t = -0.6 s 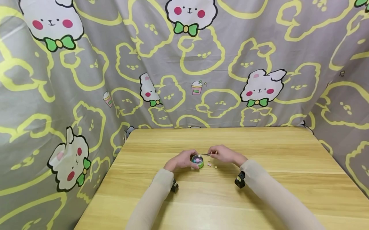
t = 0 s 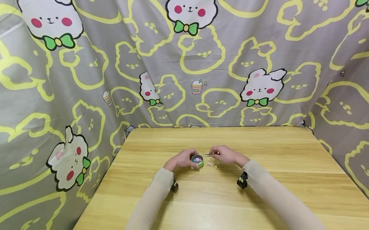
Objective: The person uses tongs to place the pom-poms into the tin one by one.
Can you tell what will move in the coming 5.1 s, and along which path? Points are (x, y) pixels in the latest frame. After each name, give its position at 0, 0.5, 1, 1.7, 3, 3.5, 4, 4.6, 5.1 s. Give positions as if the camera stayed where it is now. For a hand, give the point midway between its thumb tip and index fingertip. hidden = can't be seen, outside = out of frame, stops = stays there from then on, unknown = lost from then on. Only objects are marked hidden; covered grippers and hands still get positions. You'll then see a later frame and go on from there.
metal tweezers: (211, 155) (220, 156) (227, 157) (229, 159) (225, 164) (225, 164) (226, 160) (219, 157) (211, 157)
yellow pom-pom: (216, 166) (216, 166) (216, 166) (216, 166) (216, 166) (216, 166) (216, 161) (210, 158) (203, 158)
right hand: (212, 156) (222, 157) (228, 158) (230, 162) (226, 167) (226, 166) (227, 162) (220, 158) (213, 158)

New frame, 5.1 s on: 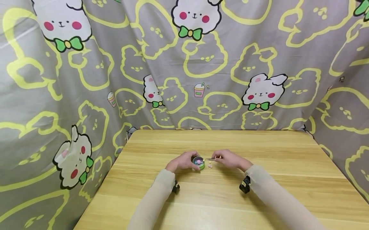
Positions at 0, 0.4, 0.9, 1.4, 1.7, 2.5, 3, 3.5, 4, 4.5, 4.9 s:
metal tweezers: (213, 159) (211, 160) (215, 159) (221, 161) (223, 162) (220, 164) (219, 165) (220, 165) (222, 162) (222, 158) (218, 156)
pink pom-pom: (212, 167) (212, 167) (212, 167) (212, 167) (212, 167) (212, 167) (212, 167) (212, 167) (214, 163) (214, 159) (209, 157)
right hand: (214, 161) (212, 161) (215, 162) (223, 163) (224, 164) (221, 166) (221, 167) (222, 166) (224, 164) (224, 160) (218, 158)

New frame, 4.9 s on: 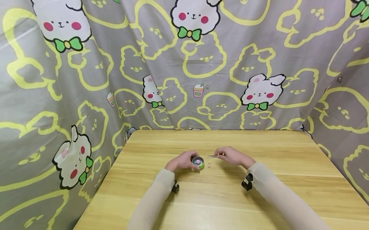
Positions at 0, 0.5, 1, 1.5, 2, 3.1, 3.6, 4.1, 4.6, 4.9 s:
metal tweezers: (217, 156) (210, 156) (209, 157) (216, 158) (219, 161) stops
right hand: (217, 158) (210, 158) (209, 159) (216, 160) (220, 163) stops

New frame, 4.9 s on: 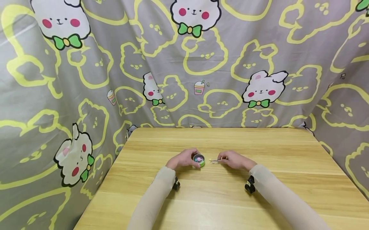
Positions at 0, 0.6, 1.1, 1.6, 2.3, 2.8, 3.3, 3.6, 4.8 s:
metal tweezers: (219, 160) (221, 160) (221, 160) (224, 157) (215, 154) (210, 155) (209, 155) (210, 154) (218, 157)
pink pom-pom: (212, 163) (213, 162) (213, 162) (215, 156) (206, 154) (202, 157) (200, 159) hidden hidden
right hand: (220, 162) (223, 163) (223, 162) (225, 158) (215, 155) (211, 157) (209, 157) (211, 155) (218, 159)

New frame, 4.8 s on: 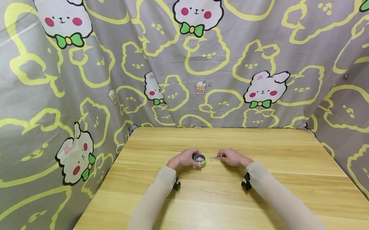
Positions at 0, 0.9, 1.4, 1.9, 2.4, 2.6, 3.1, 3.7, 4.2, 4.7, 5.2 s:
metal tweezers: (219, 157) (220, 157) (222, 158) (221, 158) (221, 157) (223, 157) (225, 155) (217, 154) (211, 157) (209, 157) (215, 154)
yellow pom-pom: (211, 160) (211, 160) (211, 160) (211, 160) (213, 159) (214, 158) (216, 155) (209, 155) (202, 159) (201, 159) hidden
right hand: (219, 159) (221, 159) (223, 160) (222, 160) (223, 159) (225, 159) (227, 156) (218, 156) (212, 159) (210, 159) (216, 156)

